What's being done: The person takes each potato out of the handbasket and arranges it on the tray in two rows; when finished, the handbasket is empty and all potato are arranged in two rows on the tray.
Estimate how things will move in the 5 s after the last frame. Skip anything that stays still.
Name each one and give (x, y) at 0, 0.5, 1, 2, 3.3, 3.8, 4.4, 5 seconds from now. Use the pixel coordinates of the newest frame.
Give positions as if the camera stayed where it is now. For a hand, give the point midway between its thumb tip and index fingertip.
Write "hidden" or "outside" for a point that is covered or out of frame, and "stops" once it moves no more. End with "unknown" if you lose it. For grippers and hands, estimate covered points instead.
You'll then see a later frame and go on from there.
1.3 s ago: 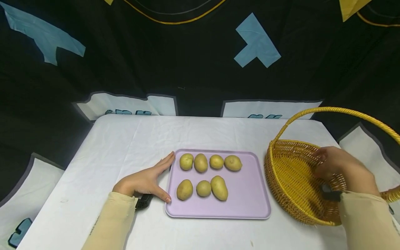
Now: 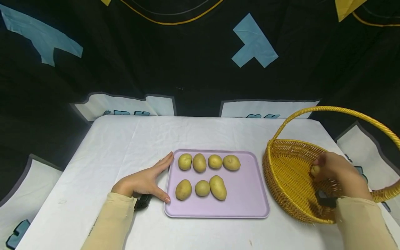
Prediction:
small round yellow potato: (316, 171) (310, 168) (303, 163) (291, 157) (245, 172) (240, 181) (238, 186) (235, 188)
right hand: (309, 172) (300, 167) (293, 162) (283, 156) (239, 174) (234, 182) (232, 188) (231, 189)

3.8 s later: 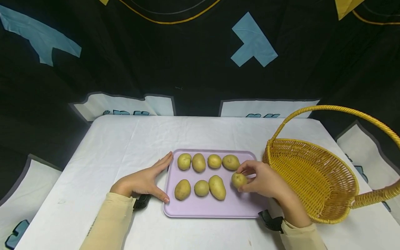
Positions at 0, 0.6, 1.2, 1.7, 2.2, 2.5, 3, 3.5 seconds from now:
small round yellow potato: (239, 181) (237, 186) (235, 188) stops
right hand: (233, 182) (232, 188) (230, 189) (229, 187) (230, 182) (233, 179) (239, 173) unknown

